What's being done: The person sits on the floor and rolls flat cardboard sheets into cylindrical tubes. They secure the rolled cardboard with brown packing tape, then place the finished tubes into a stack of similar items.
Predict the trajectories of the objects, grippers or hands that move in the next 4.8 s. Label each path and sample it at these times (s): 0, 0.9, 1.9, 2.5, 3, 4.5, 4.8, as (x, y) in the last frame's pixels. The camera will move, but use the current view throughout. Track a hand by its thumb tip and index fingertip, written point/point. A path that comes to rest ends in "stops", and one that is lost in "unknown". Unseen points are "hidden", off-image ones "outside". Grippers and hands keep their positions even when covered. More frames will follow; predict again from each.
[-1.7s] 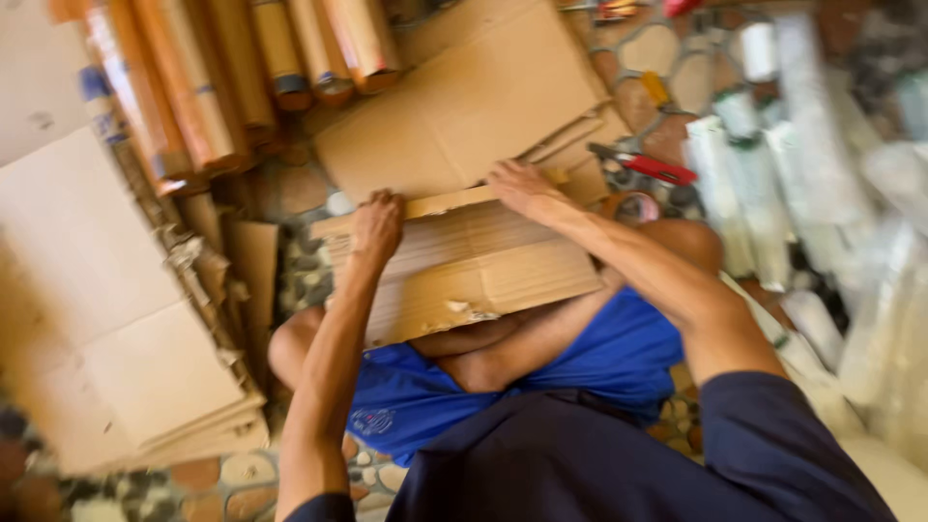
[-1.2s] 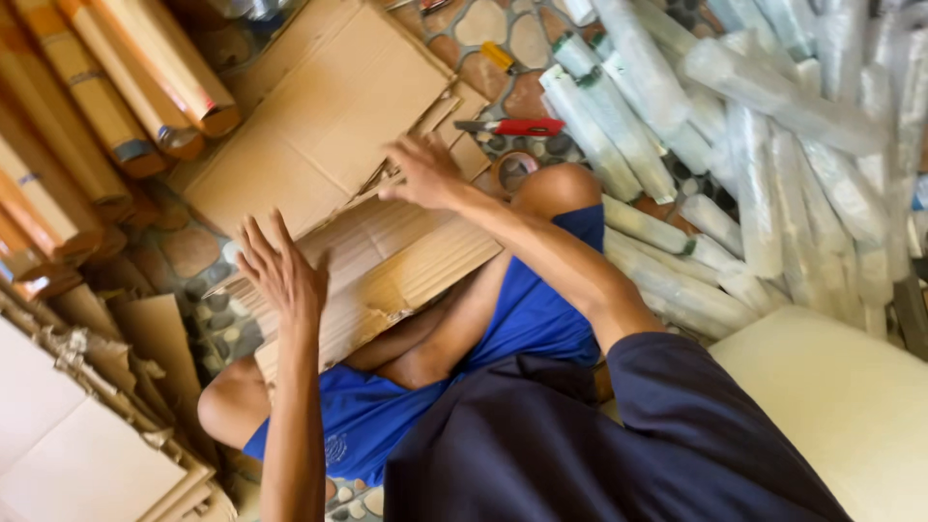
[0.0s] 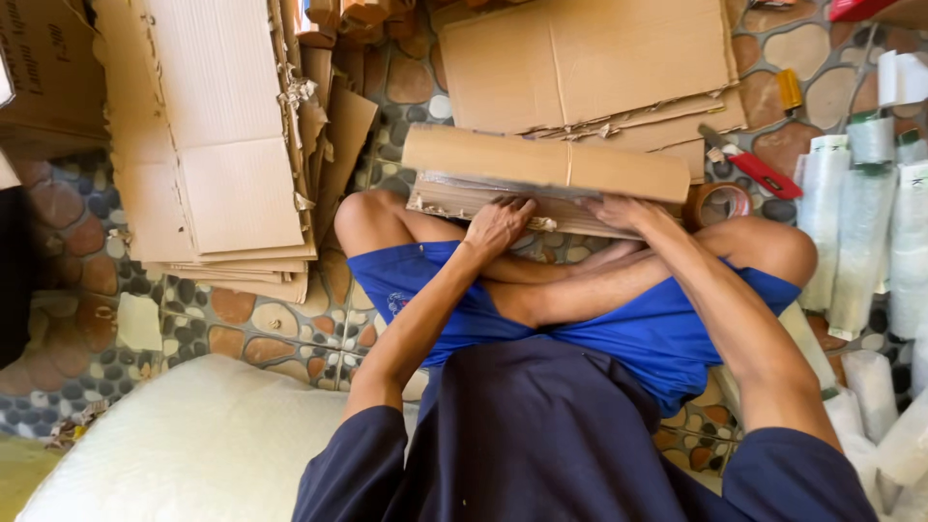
cardboard sheet with yellow label: (545, 177) (541, 153) (531, 165) (534, 149) (536, 132) (529, 129) (534, 157)
brown packing tape roll: (718, 206) (718, 206) (718, 206) (718, 206) (718, 206) (679, 208) (580, 195)
left hand: (526, 221)/(530, 209) (543, 202)/(522, 163) (539, 200)/(512, 171) (544, 141)/(519, 134) (547, 163)/(529, 119) (537, 156)/(516, 108) (548, 201)/(523, 139)
right hand: (577, 194)/(587, 179) (550, 161)/(564, 172) (534, 215)/(544, 181) (545, 162)/(559, 143) (550, 110)/(577, 83) (678, 185)/(680, 201) (580, 163)/(584, 175)

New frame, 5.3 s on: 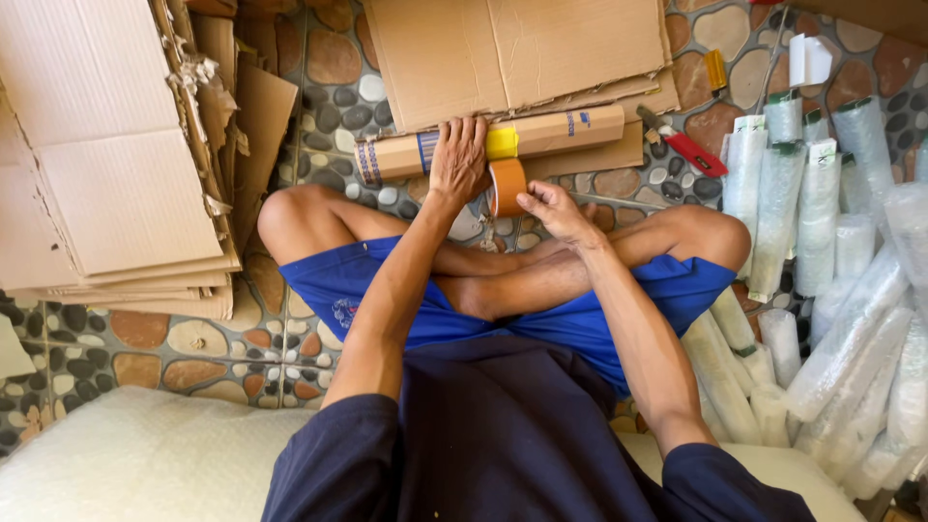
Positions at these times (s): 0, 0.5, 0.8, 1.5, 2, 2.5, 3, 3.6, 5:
left hand: (481, 167)/(480, 122) (475, 149)/(480, 118) (475, 148)/(480, 119) (474, 150)/(478, 122) (473, 151)/(479, 123) (473, 156)/(479, 122) (476, 166)/(481, 126) (481, 163)/(483, 128) (479, 151)/(482, 124)
right hand: (511, 194)/(517, 204) (508, 198)/(512, 185) (503, 213)/(506, 197) (508, 182)/(508, 186) (510, 181)/(507, 181) (516, 187)/(515, 186) (509, 214)/(499, 165) (513, 219)/(497, 161) (517, 202)/(517, 199)

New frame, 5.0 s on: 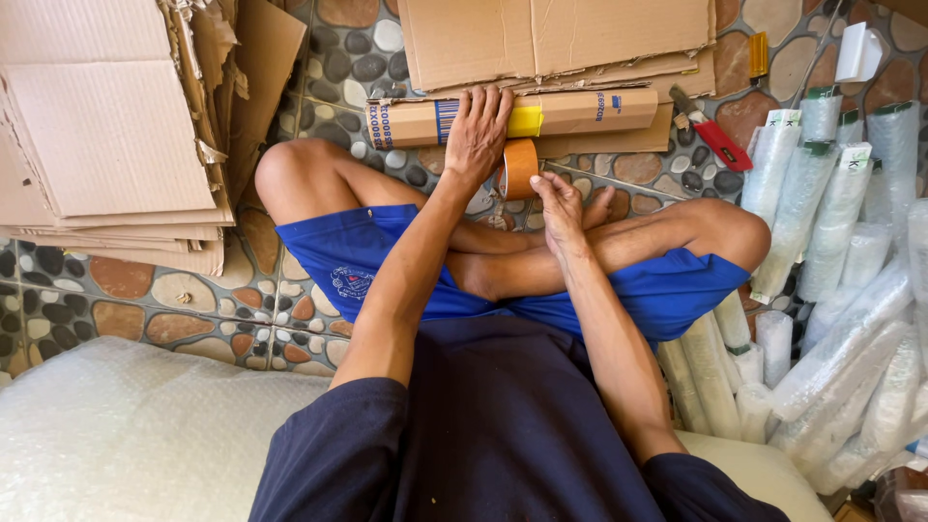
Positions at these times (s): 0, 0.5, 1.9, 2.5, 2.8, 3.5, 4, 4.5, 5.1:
left hand: (499, 117)/(505, 88) (497, 120)/(508, 87) (497, 143)/(501, 89) (497, 146)/(501, 92) (498, 144)/(500, 91) (500, 140)/(503, 88) (499, 136)/(503, 91) (498, 129)/(501, 91) (510, 154)/(503, 100)
right hand: (533, 177)/(533, 175) (532, 179)/(530, 171) (537, 160)/(560, 120) (529, 163)/(535, 125) (526, 173)/(531, 133) (531, 161)/(537, 124) (552, 158)/(533, 139) (524, 174)/(524, 153) (527, 88)/(536, 78)

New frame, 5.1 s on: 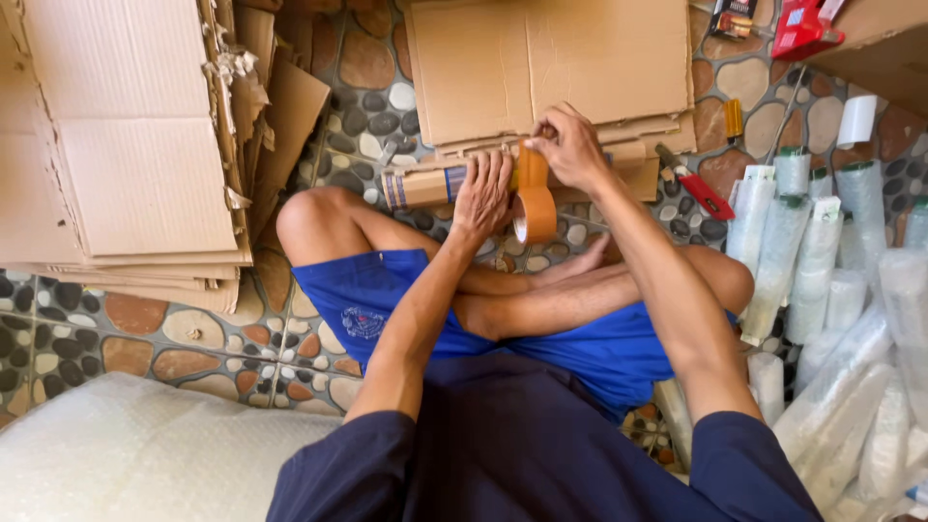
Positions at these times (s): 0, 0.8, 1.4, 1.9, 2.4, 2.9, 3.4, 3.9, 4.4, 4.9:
cardboard sheet with yellow label: (515, 173) (514, 171) (538, 129) (574, 205) (475, 179) (490, 180) (517, 176) (473, 156) (423, 152) (552, 164)
brown packing tape roll: (534, 216) (611, 87) (771, 335) outside (774, 248) (798, 174) outside hidden (699, 245) (890, 340)
left hand: (511, 202)/(506, 154) (527, 201)/(505, 159) (525, 182)/(522, 88) (553, 185)/(565, 160) (487, 190)/(484, 157) (487, 168)/(480, 159) (574, 226)/(617, 156) (405, 71)/(396, 37) (325, 76)/(279, 98) (618, 219)/(646, 134)
right hand: (528, 146)/(536, 137) (516, 149)/(526, 130) (562, 224)/(569, 224) (559, 232)/(568, 233) (487, 238)/(494, 225) (585, 199)/(602, 197) (680, 233)/(680, 235) (555, 231)/(571, 217) (524, 210)/(550, 231) (739, 248)/(755, 280)

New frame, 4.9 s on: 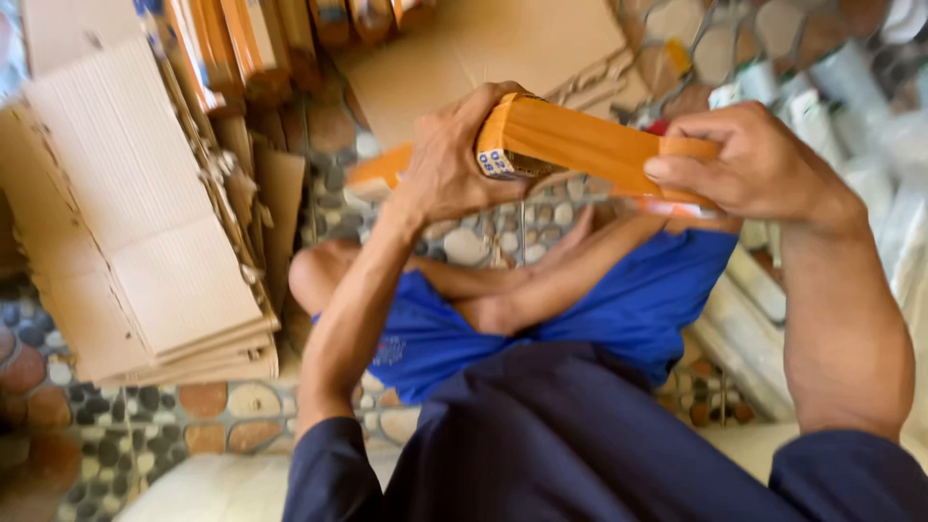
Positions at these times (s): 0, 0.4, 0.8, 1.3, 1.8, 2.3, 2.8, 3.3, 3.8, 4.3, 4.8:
cardboard sheet with yellow label: (457, 152) (444, 148) (379, 167) (392, 199) (436, 213) (426, 229) (395, 246) (384, 254) (382, 55) (359, 6) outside
brown packing tape roll: (686, 177) (475, 220) (353, 246) (471, 192) (533, 201) (616, 149) (732, 128) (732, 128) (732, 128) (696, 146) (699, 71)
red utility knife: (669, 136) (669, 136) (669, 136) (669, 136) (669, 136) (669, 136) (631, 129) (568, 198) (679, 109) (689, 127) (689, 127)
left hand: (533, 178)/(522, 100) (447, 149)/(362, 39) (282, 111)/(242, 105) (323, 176)/(303, 161) (539, 210)/(536, 173) (527, 246)/(547, 202) (526, 244)/(550, 203) (510, 230)/(515, 187) (424, 112)/(430, 20) unknown
right hand: (649, 166)/(681, 189) (489, 139)/(508, 161) (480, 199)/(488, 193) (488, 213)/(525, 215) (544, 193)/(571, 199) (555, 201)/(559, 190) (626, 142)/(630, 127) (567, 207)/(562, 204) (677, 110)/(678, 99) (633, 159)/(657, 160) (702, 87)/(714, 79)

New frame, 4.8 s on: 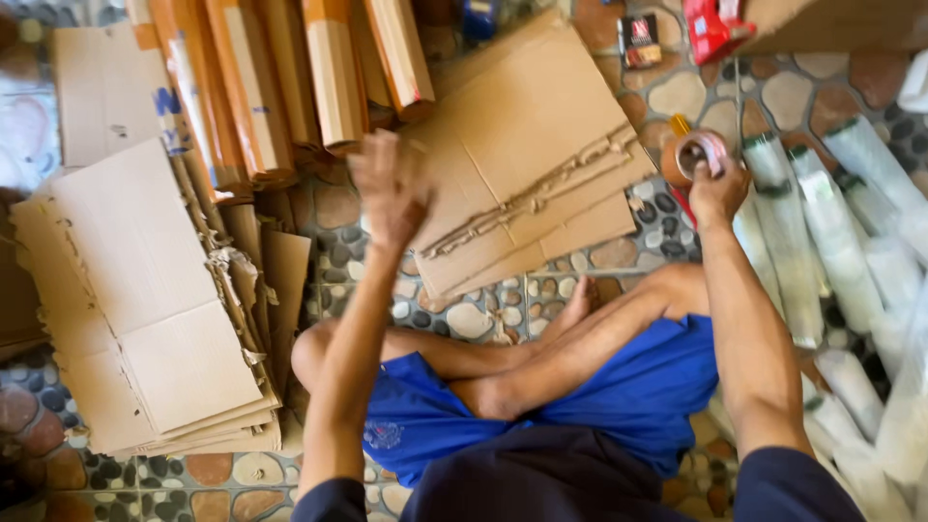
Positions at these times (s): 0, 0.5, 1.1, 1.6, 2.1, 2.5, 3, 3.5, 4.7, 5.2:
cardboard sheet with blue lettering: (508, 133) (495, 198) (481, 241) (477, 252) (468, 251) (476, 257) (480, 243) (485, 245) (472, 248) (466, 252)
left hand: (429, 178)/(418, 140) (429, 266)/(446, 222) (419, 239)/(417, 228) (453, 288)/(452, 224) (449, 281)/(450, 273) (411, 292)/(398, 269) (429, 281)/(424, 266) (437, 291)/(423, 264) (476, 291)/(463, 280) (465, 274)/(449, 256)
right hand: (705, 156)/(717, 148) (567, 249)/(572, 211) (526, 255)/(537, 222) (515, 280)/(514, 217) (537, 276)/(538, 267) (544, 266)/(546, 236) (536, 267)/(544, 241) (556, 266)/(560, 237) (479, 270)/(469, 251) (467, 261)/(471, 249)

